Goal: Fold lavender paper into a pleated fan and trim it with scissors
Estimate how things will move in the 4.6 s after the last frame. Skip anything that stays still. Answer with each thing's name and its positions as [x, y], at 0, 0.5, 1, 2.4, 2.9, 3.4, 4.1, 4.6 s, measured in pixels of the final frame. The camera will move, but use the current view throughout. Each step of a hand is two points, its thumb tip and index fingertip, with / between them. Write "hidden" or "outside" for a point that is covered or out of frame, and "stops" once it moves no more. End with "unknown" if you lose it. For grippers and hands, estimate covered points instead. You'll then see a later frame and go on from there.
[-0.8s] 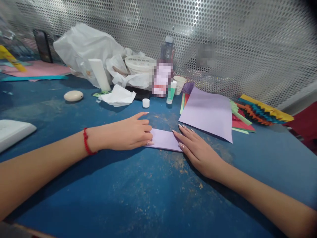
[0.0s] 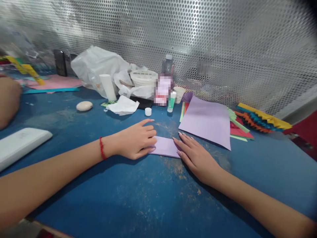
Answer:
left hand: [153, 149]/[147, 147] [154, 150]/[167, 139] [154, 149]/[167, 138] [156, 150]/[168, 142] [156, 149]/[168, 139] unknown
right hand: [178, 151]/[173, 140] [178, 153]/[175, 137] [161, 187]/[160, 152] [159, 184]/[158, 153] [162, 189]/[161, 152] [171, 213]/[174, 156] [172, 215]/[181, 161] [183, 188]/[184, 164]

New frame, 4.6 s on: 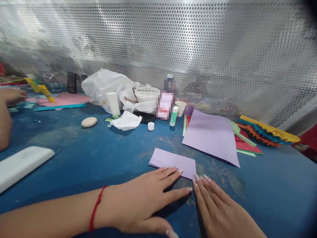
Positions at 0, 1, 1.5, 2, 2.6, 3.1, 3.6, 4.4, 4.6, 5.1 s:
pleated lavender paper: [173, 163] [174, 163] [173, 163] [173, 161] [174, 162] [169, 160] [170, 157] [162, 154] stops
left hand: outside/[191, 189] [171, 231]/[170, 177] [171, 227]/[172, 180] [170, 228]/[170, 177] [164, 225]/[166, 174] [168, 223]/[170, 170] [169, 177]/[161, 165] [166, 166]/[162, 145] [167, 166]/[163, 144] [157, 161]/[167, 146]
right hand: [192, 219]/[191, 186] [182, 222]/[187, 173] [179, 232]/[180, 177] [175, 237]/[170, 173] outside/[191, 177] [185, 182]/[186, 165] [183, 179]/[185, 179] [199, 167]/[198, 140] [227, 133]/[220, 132] [199, 169]/[187, 152]

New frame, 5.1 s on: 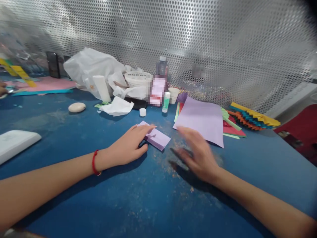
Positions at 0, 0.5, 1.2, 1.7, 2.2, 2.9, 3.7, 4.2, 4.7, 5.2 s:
pleated lavender paper: [153, 136] [152, 135] [158, 151] [158, 171] [164, 145] [162, 154] stops
left hand: [146, 143]/[157, 130] [150, 143]/[159, 137] [162, 152]/[156, 134] [160, 159]/[168, 161] [154, 150]/[160, 148] [153, 156]/[144, 159] [152, 153]/[161, 138] [150, 154]/[163, 140] [150, 154]/[163, 145] [148, 156]/[163, 146]
right hand: [183, 146]/[172, 132] [163, 171]/[158, 149] [162, 189]/[150, 181] [171, 162]/[166, 155] [181, 149]/[177, 153] [173, 159]/[181, 162] [175, 156]/[182, 156] [175, 157]/[181, 158] [176, 155]/[181, 157] [177, 156]/[182, 158]

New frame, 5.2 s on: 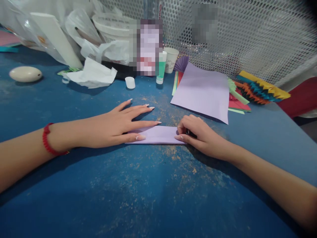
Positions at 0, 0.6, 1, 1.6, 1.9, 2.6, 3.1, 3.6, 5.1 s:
pleated lavender paper: [156, 136] [155, 136] [154, 136] [155, 134] [155, 134] [154, 135] [175, 115] [166, 139] [159, 144]
left hand: [140, 137]/[158, 124] [141, 138]/[159, 124] [141, 140]/[158, 125] [162, 198]/[171, 147] [154, 199]/[154, 150] [155, 171]/[144, 130] [152, 142]/[154, 128] [159, 155]/[171, 135] [144, 154]/[143, 156]
right hand: [176, 135]/[181, 138] [160, 174]/[153, 142] [164, 198]/[177, 144] [166, 208]/[180, 147] [165, 209]/[181, 147] [163, 157]/[175, 142] [183, 133]/[182, 146] [174, 177]/[157, 166] [172, 151]/[170, 152]

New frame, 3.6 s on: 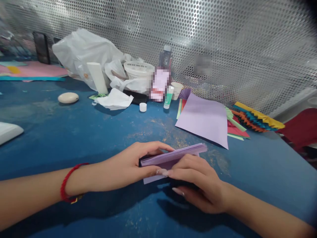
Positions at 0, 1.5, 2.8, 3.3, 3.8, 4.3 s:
pleated lavender paper: [173, 159] [166, 162] [162, 162] stops
left hand: [167, 172]/[177, 156] [154, 170]/[151, 173] [158, 160]/[147, 163] [155, 160]/[166, 142] [152, 157]/[168, 146] [151, 161]/[168, 149]
right hand: [180, 193]/[166, 181] [178, 171]/[176, 172] [174, 160]/[181, 165] [174, 159]/[171, 140] stops

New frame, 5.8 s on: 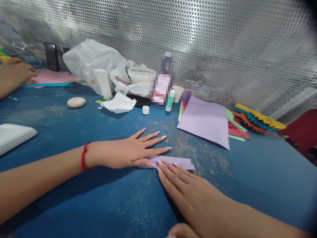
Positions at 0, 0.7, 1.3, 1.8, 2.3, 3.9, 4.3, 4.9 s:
pleated lavender paper: [166, 163] [166, 162] [165, 162] [165, 162] [164, 162] [175, 161] [174, 173] [170, 150]
left hand: [154, 167]/[170, 150] [153, 168]/[169, 150] [149, 170]/[166, 150] [147, 171]/[166, 150] [148, 169]/[166, 150] [175, 182]/[172, 173] [168, 170]/[168, 164] [156, 147]/[168, 146]
right hand: outside/[160, 175] [195, 193]/[182, 173] [175, 184]/[164, 166] [169, 182]/[161, 169] [185, 179]/[176, 170] unknown

